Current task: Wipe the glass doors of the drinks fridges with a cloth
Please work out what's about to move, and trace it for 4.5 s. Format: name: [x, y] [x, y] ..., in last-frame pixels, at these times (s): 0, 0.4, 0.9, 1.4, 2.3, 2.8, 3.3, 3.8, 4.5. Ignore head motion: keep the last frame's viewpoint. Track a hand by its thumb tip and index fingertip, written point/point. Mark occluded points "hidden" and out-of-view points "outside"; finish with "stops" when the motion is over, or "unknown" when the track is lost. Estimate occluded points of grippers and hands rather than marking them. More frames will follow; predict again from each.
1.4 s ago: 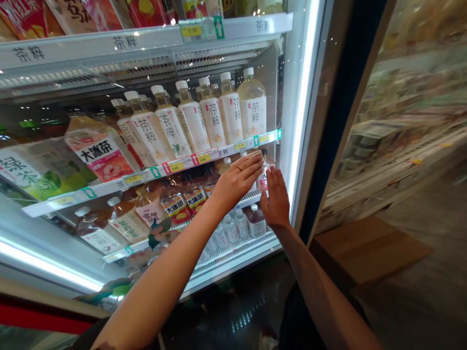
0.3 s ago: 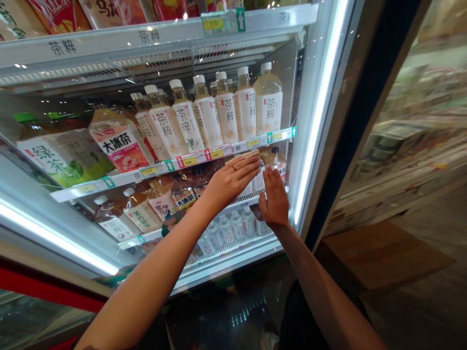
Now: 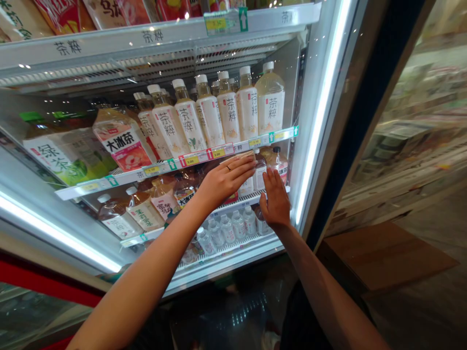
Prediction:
small white cloth: [243, 158] [236, 166] [223, 171] [214, 174] [205, 171] [193, 170] [183, 169] [175, 170] [164, 184]
left hand: [245, 179]/[260, 171] [236, 184]/[251, 177] [226, 190]/[239, 184] [217, 193]/[231, 188] [207, 190]/[221, 183] [197, 191]/[210, 183] [186, 191]/[201, 184] [177, 191]/[193, 183] [169, 205]/[185, 197]
right hand: [263, 193]/[265, 174] [262, 192]/[265, 173] [246, 201]/[243, 182] [238, 205]/[236, 188] [232, 204]/[229, 187] [230, 207]/[224, 191] [222, 210]/[212, 195] [217, 212]/[205, 197] [211, 216]/[197, 199]

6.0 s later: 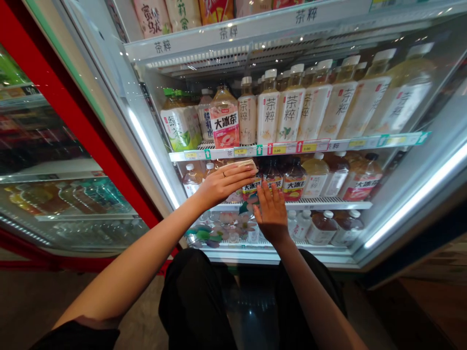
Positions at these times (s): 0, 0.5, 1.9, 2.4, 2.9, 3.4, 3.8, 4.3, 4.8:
small white cloth: [242, 165] [229, 158] [209, 164] [196, 163] [177, 162] [172, 165] [162, 171] [150, 171] [144, 175]
left hand: [240, 185]/[259, 180] [227, 178]/[244, 170] [208, 181]/[220, 173] [197, 183]/[205, 175] [181, 178]/[185, 168] [175, 181]/[175, 167] [167, 186]/[164, 169] [159, 188]/[153, 170] [149, 186]/[129, 168]
right hand: [256, 204]/[256, 186] [245, 200]/[244, 185] [227, 201]/[225, 184] [225, 201]/[224, 181] unknown

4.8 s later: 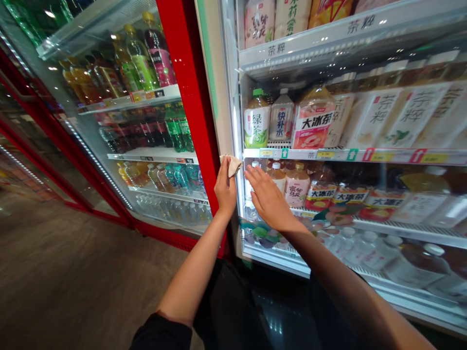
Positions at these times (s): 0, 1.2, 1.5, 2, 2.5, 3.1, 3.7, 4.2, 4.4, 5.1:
small white cloth: [231, 165] [229, 174] [227, 170] [228, 174] [241, 173] [242, 174] [250, 176] [258, 172] [253, 175] [267, 173]
left hand: [230, 176]/[225, 157] [242, 195]/[218, 180] [241, 196]/[217, 181] [239, 196]/[220, 181] [245, 197]/[229, 182] [248, 197]/[231, 182] [251, 196]/[234, 181] [255, 196]/[236, 180] stops
right hand: [253, 191]/[244, 169] [239, 183]/[220, 174] [236, 180]/[219, 171] [236, 182]/[219, 179] [248, 183]/[231, 177] [250, 184]/[233, 179] [256, 186]/[242, 183] [263, 185]/[248, 180] [260, 186]/[244, 181] [271, 187]/[254, 180]

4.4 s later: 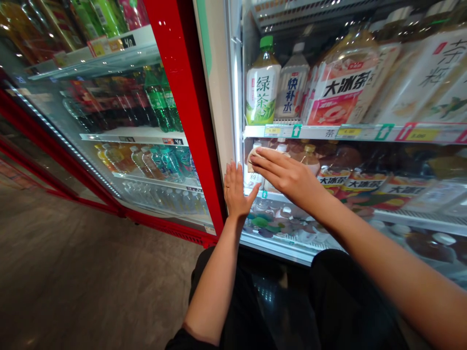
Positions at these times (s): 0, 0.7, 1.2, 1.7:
small white cloth: [258, 158] [276, 155] [284, 156] [288, 156]
left hand: [258, 183]/[237, 164] [260, 183]/[238, 164] [266, 185]/[246, 165] [271, 187]/[253, 165]
right hand: [265, 172]/[246, 166] [280, 173]/[259, 164] [288, 174]/[267, 161] [293, 176]/[272, 164]

